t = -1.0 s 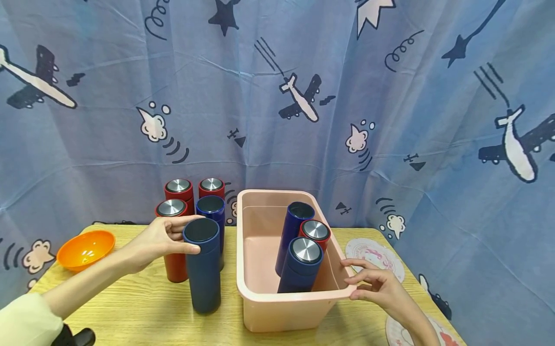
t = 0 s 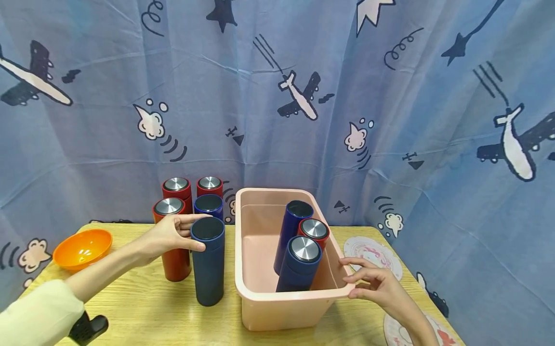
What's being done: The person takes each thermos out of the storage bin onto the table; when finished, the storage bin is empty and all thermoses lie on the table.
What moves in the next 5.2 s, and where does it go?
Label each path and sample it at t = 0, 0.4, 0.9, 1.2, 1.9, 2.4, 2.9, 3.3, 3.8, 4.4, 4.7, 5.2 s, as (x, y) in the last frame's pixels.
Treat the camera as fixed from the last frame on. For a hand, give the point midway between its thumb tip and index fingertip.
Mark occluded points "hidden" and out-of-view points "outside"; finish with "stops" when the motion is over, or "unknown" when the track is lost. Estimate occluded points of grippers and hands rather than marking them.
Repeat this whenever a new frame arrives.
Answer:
left hand: (219, 229) (215, 229) (212, 228) (213, 227) (202, 226) (197, 228) (225, 240) (260, 251) (290, 252) (300, 244) (308, 246) (313, 251)

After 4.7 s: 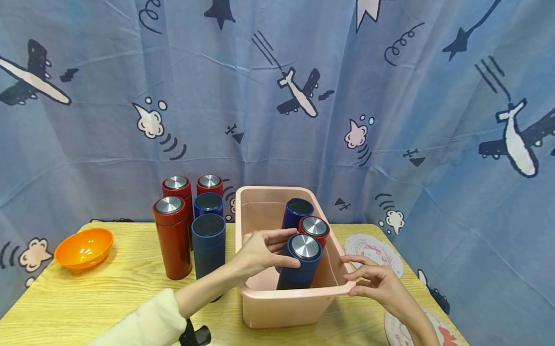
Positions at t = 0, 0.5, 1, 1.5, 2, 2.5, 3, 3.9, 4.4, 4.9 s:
blue thermos with silver top: (299, 268) (300, 268) (298, 268) (293, 264) (286, 256) (276, 246) (266, 229) (236, 228) (219, 239) (199, 251)
left hand: (308, 244) (313, 249) (311, 248) (305, 237) (299, 223) (287, 206) (273, 178) (238, 168) (216, 181) (192, 193)

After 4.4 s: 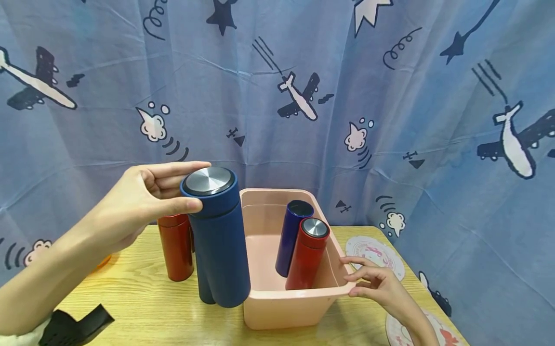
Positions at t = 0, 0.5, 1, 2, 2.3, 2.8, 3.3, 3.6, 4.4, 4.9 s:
blue thermos with silver top: (220, 239) (200, 251) (193, 268) (164, 283) (153, 278) (147, 273) (157, 270) (163, 269) (170, 266) (169, 266)
left hand: (218, 182) (194, 193) (193, 220) (163, 239) (153, 239) (148, 234) (160, 231) (166, 230) (173, 231) (171, 233)

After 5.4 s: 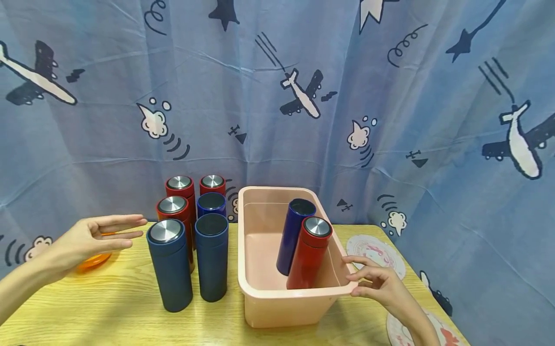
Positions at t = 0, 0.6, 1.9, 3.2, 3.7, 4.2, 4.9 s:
left hand: (149, 228) (147, 234) (290, 248) (315, 229) (319, 232) stops

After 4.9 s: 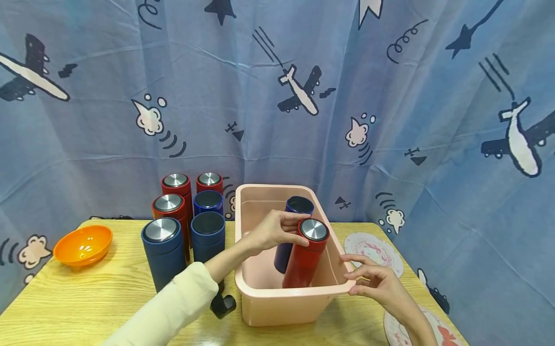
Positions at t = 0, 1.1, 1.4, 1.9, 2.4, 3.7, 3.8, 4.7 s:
red thermos with silver top: (305, 256) (298, 252) (293, 244) (280, 233) (255, 208) (172, 263) (169, 266) (185, 292)
left hand: (318, 228) (311, 222) (306, 211) (291, 190) (256, 159) (169, 214) (168, 218) (187, 255)

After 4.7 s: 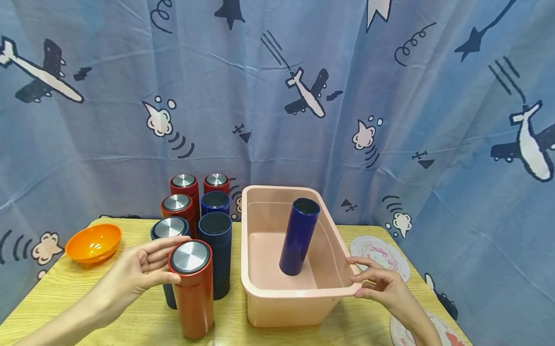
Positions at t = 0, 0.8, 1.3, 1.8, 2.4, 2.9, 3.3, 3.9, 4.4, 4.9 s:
red thermos with silver top: (194, 290) (215, 289) stops
left hand: (196, 255) (219, 256) (219, 253) (221, 254) (222, 256) (221, 256) (206, 254) (246, 259) (320, 240) (325, 211)

